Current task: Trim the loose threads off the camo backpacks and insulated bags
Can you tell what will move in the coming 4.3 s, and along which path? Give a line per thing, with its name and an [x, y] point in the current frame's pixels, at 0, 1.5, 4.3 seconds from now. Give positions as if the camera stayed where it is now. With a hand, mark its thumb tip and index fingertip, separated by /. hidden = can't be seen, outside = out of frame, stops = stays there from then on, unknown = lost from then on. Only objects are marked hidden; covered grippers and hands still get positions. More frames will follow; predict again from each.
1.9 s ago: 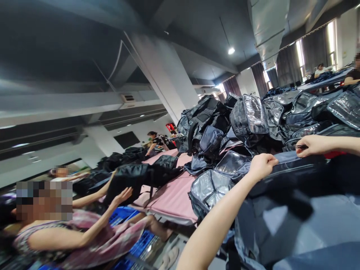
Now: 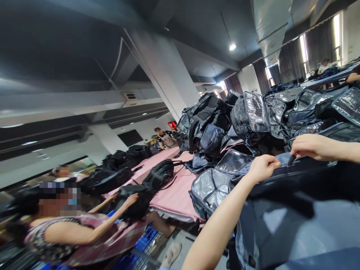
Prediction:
backpack with blue-gray lining: [298, 211] [307, 211] [301, 224]
left hand: [279, 164]/[279, 166] [289, 167]/[284, 167] [291, 193]/[293, 194]
right hand: [296, 152]/[294, 156] [307, 150]/[303, 152] [323, 199]/[322, 193]

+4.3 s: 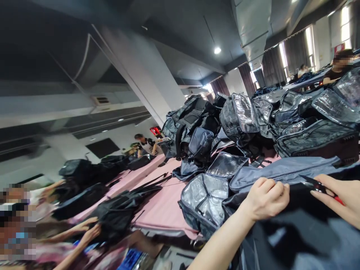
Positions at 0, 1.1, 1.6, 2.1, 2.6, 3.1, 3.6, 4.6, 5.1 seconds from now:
backpack with blue-gray lining: [298, 219] [303, 219] [306, 219] [306, 220] [306, 220] [299, 221] [296, 223] [294, 219] [295, 217]
red-handled thread snips: [325, 191] [315, 185] [313, 187] [302, 191] [304, 192] [320, 178] [316, 182] [309, 190] [298, 181]
left hand: [286, 190]/[288, 190] [288, 189]/[289, 184] [292, 180]/[293, 184] [281, 182]/[285, 184] [286, 183]/[289, 186] [274, 180]/[272, 179] [271, 178]/[272, 184] [269, 175]/[270, 179] [274, 172]/[275, 179]
right hand: [315, 191]/[313, 186] [314, 193]/[314, 188] [316, 195]/[314, 188] [305, 196]/[304, 196] [305, 193]/[304, 195] [311, 180]/[298, 167] unknown

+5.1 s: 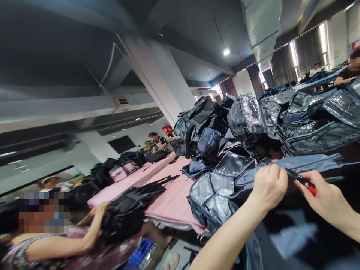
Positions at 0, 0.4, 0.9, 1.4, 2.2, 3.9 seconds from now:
red-handled thread snips: [304, 182] [302, 180] [292, 185] [324, 157] [317, 172] [320, 180]
left hand: [279, 172]/[280, 179] [266, 172]/[270, 175] [268, 177]/[270, 182] [288, 190]/[284, 186] [282, 187]/[282, 193] [285, 193]/[287, 193]
right hand: [298, 184]/[300, 180] [296, 182]/[298, 180] [287, 186]/[290, 186] [313, 162]/[312, 160] [311, 173]/[318, 175] [311, 182]/[318, 186]

